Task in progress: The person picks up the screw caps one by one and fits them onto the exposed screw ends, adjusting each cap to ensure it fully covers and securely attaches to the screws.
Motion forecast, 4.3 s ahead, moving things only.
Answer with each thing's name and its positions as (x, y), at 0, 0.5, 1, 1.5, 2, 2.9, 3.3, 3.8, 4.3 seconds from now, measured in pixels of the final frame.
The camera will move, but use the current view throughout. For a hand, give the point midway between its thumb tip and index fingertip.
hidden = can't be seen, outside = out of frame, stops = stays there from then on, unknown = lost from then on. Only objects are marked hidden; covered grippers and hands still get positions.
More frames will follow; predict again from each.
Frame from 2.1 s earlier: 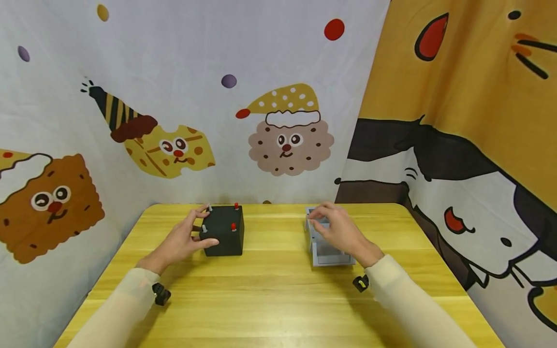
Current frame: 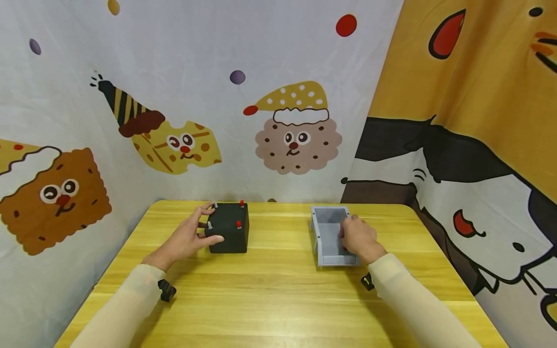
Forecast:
small red screw cap: hidden hidden (342, 224) (338, 218) (335, 220) (319, 218) (305, 218) (290, 216) (280, 216)
right hand: (345, 240) (344, 237) (344, 224) (340, 219) (337, 218) (317, 217) (305, 217) (289, 217) (278, 216)

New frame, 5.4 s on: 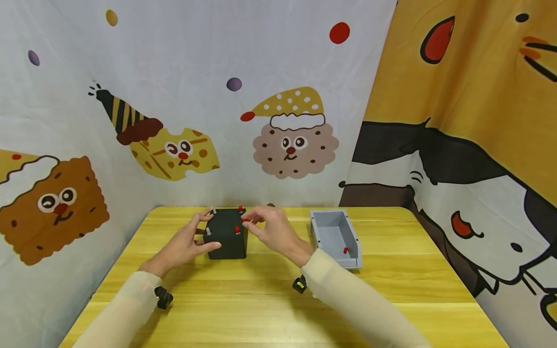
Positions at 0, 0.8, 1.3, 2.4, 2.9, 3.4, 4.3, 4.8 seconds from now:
small red screw cap: (245, 221) (218, 224) (209, 226) stops
right hand: (243, 222) (217, 225) (207, 225) (206, 229) (207, 230) (209, 229) (227, 234) (241, 235)

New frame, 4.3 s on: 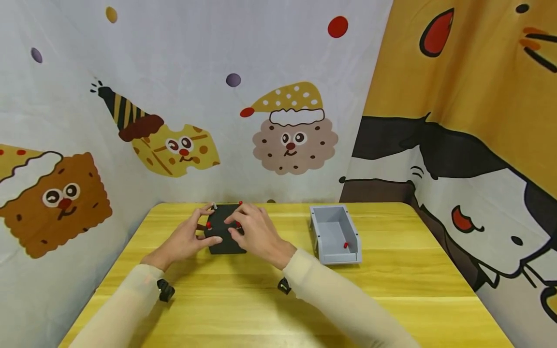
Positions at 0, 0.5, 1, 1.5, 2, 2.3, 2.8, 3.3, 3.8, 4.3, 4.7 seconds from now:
right hand: (227, 228) (241, 230) (246, 231) (255, 233) (268, 233) (279, 232) (299, 229) (311, 227) (327, 230) (337, 236) (341, 239)

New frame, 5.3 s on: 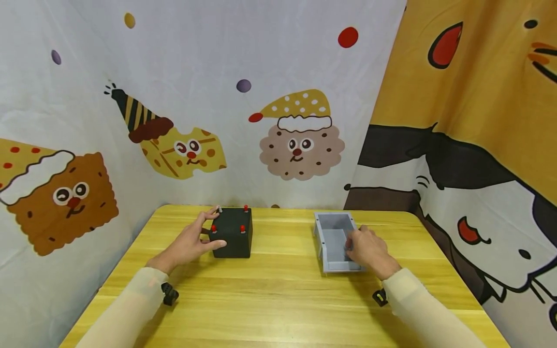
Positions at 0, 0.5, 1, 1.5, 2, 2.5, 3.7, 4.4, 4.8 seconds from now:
small red screw cap: hidden hidden hidden (346, 237) (342, 229) (338, 225) (311, 222) (288, 213) (273, 209)
right hand: (350, 254) (350, 255) (348, 253) (349, 241) (345, 230) (340, 228) (311, 224) (287, 216) (271, 211)

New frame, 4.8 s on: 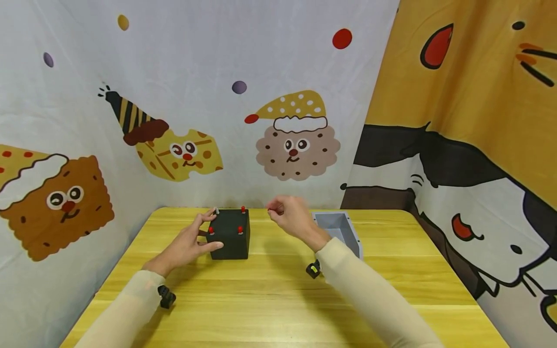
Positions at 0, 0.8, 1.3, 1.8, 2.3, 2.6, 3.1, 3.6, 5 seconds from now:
small red screw cap: (270, 210) (241, 208) (225, 207) (218, 204) (217, 206) stops
right hand: (268, 211) (240, 209) (223, 207) (216, 204) (215, 206) (215, 206) (214, 207) (216, 210) (227, 205)

